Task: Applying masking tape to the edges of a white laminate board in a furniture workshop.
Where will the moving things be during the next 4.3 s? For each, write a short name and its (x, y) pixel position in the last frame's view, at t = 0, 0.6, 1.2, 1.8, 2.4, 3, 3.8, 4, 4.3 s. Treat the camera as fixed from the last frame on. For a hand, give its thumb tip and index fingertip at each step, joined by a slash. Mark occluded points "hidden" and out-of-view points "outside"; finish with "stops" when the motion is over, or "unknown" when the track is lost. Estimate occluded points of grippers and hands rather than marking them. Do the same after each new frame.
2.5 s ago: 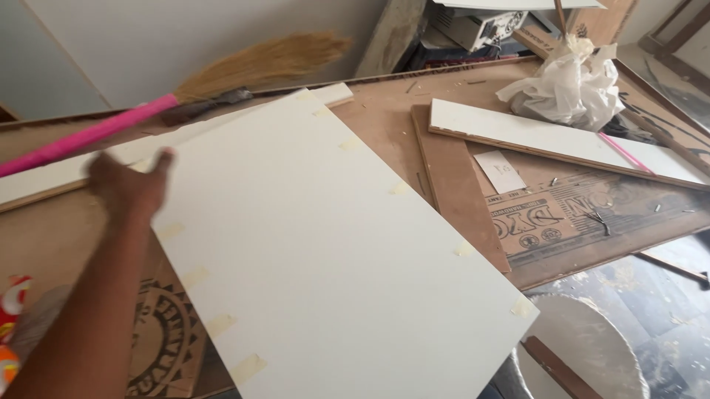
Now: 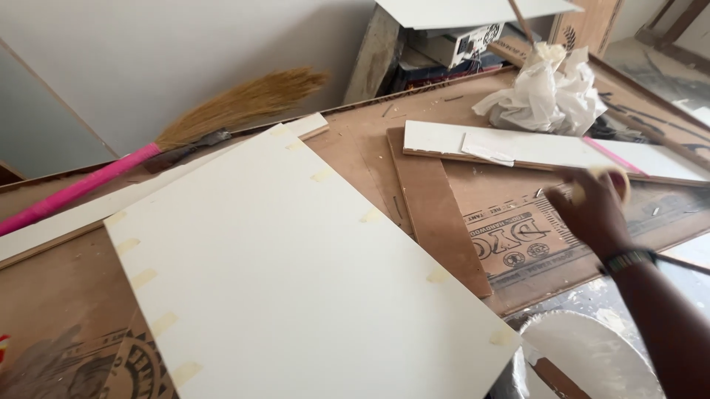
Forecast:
large white laminate board: hidden hidden (302, 390) outside outside outside outside outside outside
cream masking tape roll: (605, 188) (611, 288) outside outside outside outside outside outside outside
right hand: (546, 197)/(559, 173) (555, 306)/(555, 256) outside/(509, 381) outside outside outside outside outside outside

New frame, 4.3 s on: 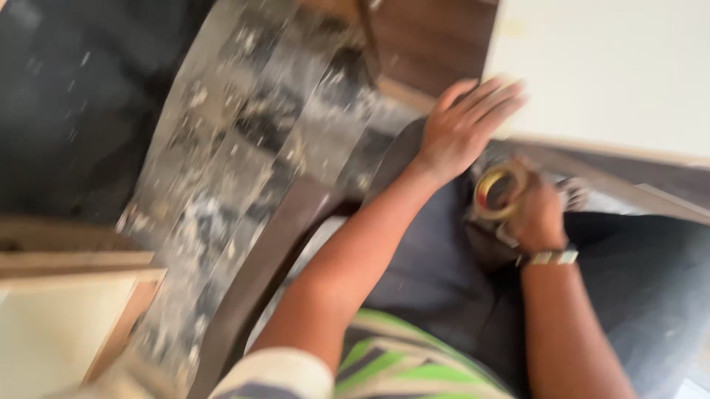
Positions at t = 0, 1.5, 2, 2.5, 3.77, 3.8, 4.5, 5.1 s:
large white laminate board: (610, 61) outside outside outside (644, 36) (654, 29) (661, 11) (655, 23)
cream masking tape roll: (499, 191) (495, 224) (518, 186) (574, 186) (569, 186) (581, 191) (650, 218) (650, 214)
left hand: (497, 116)/(526, 93) (533, 170)/(553, 117) (539, 138)/(560, 95) (592, 165)/(584, 158) (587, 145)/(626, 103) (596, 150)/(632, 103) outside/(702, 136) outside/(704, 101)
right hand: (514, 175)/(520, 157) (516, 182)/(505, 181) (546, 157)/(532, 155) (577, 187)/(573, 160) (606, 166)/(593, 160) (614, 167)/(603, 161) (686, 184)/(654, 183) (684, 185)/(660, 180)

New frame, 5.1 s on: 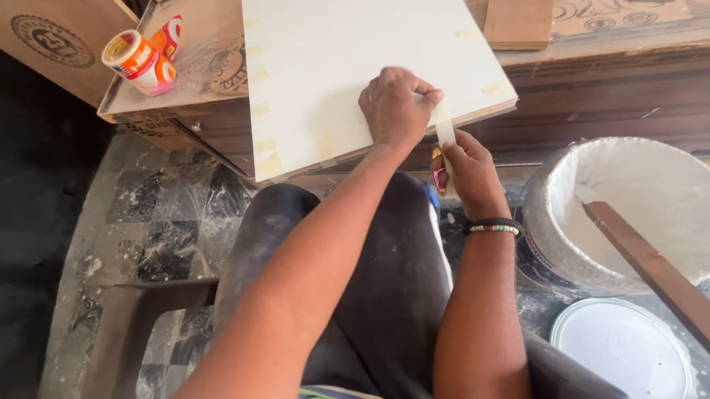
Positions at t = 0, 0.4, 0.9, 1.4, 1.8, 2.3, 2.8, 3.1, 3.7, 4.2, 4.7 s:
large white laminate board: (361, 55) (362, 57) (333, 21) (330, 26) (323, 42) (327, 43) (334, 42) (318, 44) (289, 44) (340, 82) (351, 82)
cream masking tape roll: (444, 170) (437, 168) (441, 174) (469, 134) (478, 152) (486, 161) (492, 167) (495, 171) (486, 85) (478, 3) outside
left hand: (437, 91)/(423, 86) (458, 127)/(449, 76) (440, 114)/(441, 74) (493, 134)/(481, 120) (478, 87)/(467, 88) (473, 125)/(459, 67) (490, 115)/(485, 78) (478, 120)/(475, 80) (395, 156)/(387, 132) (271, 157)/(267, 169) (291, 151)/(297, 173)
right hand: (447, 141)/(434, 144) (452, 132)/(436, 135) (461, 151)/(449, 143) (472, 139)/(481, 107) (488, 130)/(473, 130) (470, 134)/(457, 135) (484, 118)/(478, 101) (532, 145)/(520, 146) (522, 97)/(533, 88) (480, 27)/outside (416, 1)/(435, 24)

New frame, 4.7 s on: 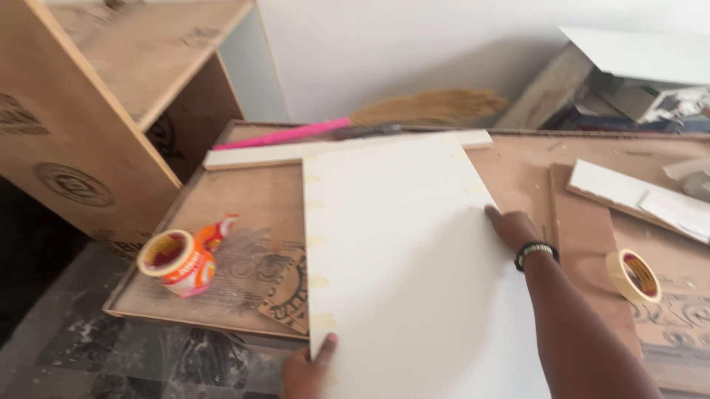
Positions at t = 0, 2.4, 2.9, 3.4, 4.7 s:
large white laminate board: (416, 277) (428, 286) (430, 294) (432, 303) (395, 281)
cream masking tape roll: (633, 277) (633, 277) (633, 277) (633, 277) (617, 288)
left hand: (331, 339)/(329, 361) (532, 253)/(499, 228) (527, 245)/(508, 222) (324, 397)/(303, 393) outside

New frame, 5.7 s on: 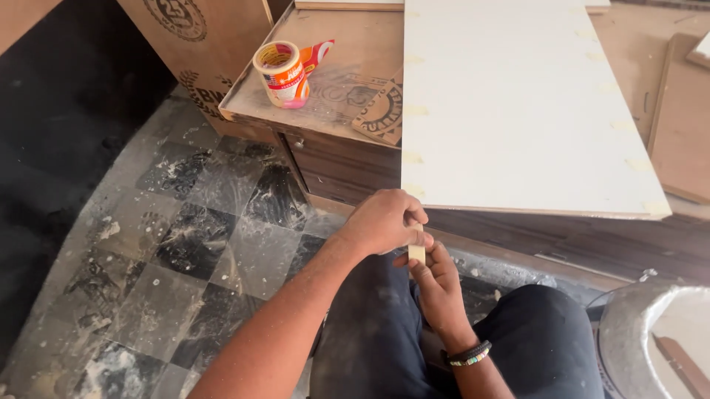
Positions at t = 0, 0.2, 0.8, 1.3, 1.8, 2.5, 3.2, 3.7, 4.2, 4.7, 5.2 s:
large white laminate board: (513, 94) (513, 94) (510, 103) (516, 103) (522, 91) (542, 96) (545, 115) (536, 101) (540, 100) (539, 107) (537, 96)
cream masking tape roll: (416, 250) (412, 243) (404, 230) (397, 227) (423, 252) (436, 242) (423, 243) (481, 249) (493, 242) (476, 239) (467, 250)
left hand: (428, 242)/(419, 220) (419, 219)/(415, 215) (418, 184)/(400, 166) (406, 203)/(425, 175) (416, 212)/(427, 172) (455, 185)/(446, 181) (451, 220)/(449, 174) (470, 222)/(471, 182) (509, 185)/(500, 186) (496, 219)/(498, 175) (490, 206)/(499, 176)
right hand: (413, 258)/(407, 244) (414, 250)/(407, 238) (411, 223)/(398, 213) (407, 212)/(395, 220) (425, 245)/(435, 221) (440, 224)/(428, 223) (433, 221)/(417, 228) (470, 249)/(487, 215) (499, 223)/(485, 212) (481, 221)/(467, 221) (488, 226)/(475, 224)

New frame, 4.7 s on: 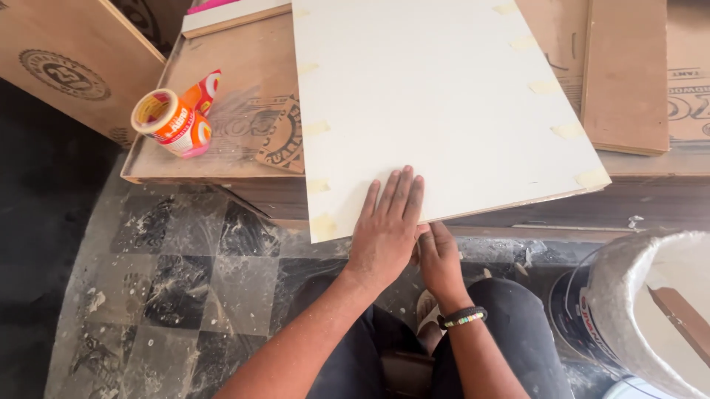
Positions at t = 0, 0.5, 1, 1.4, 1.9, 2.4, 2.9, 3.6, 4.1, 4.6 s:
large white laminate board: (430, 100) (430, 85) (432, 79) (430, 79) (437, 90) (436, 91) (437, 97) (451, 101) (445, 103) (465, 102)
cream masking tape roll: (419, 250) (415, 263) (472, 246) (465, 233) (472, 242) (491, 245) (571, 259) (534, 237) (520, 260) (602, 254)
left hand: (430, 226)/(418, 179) (425, 211)/(422, 178) (472, 220)/(462, 221) (467, 166)/(442, 145) (477, 211)/(476, 167) (486, 197)/(488, 163) (593, 225)/(581, 221) (566, 212)/(561, 153) (547, 203)/(556, 160) (626, 199)/(613, 203)
right hand: (424, 227)/(411, 229) (434, 229)/(421, 230) (474, 260)/(470, 208) (469, 211)/(460, 224) (476, 215)/(466, 224) (508, 217)/(499, 211) (577, 256)/(557, 214) (547, 221)/(530, 220) (543, 219)/(529, 221) (625, 237)/(600, 215)

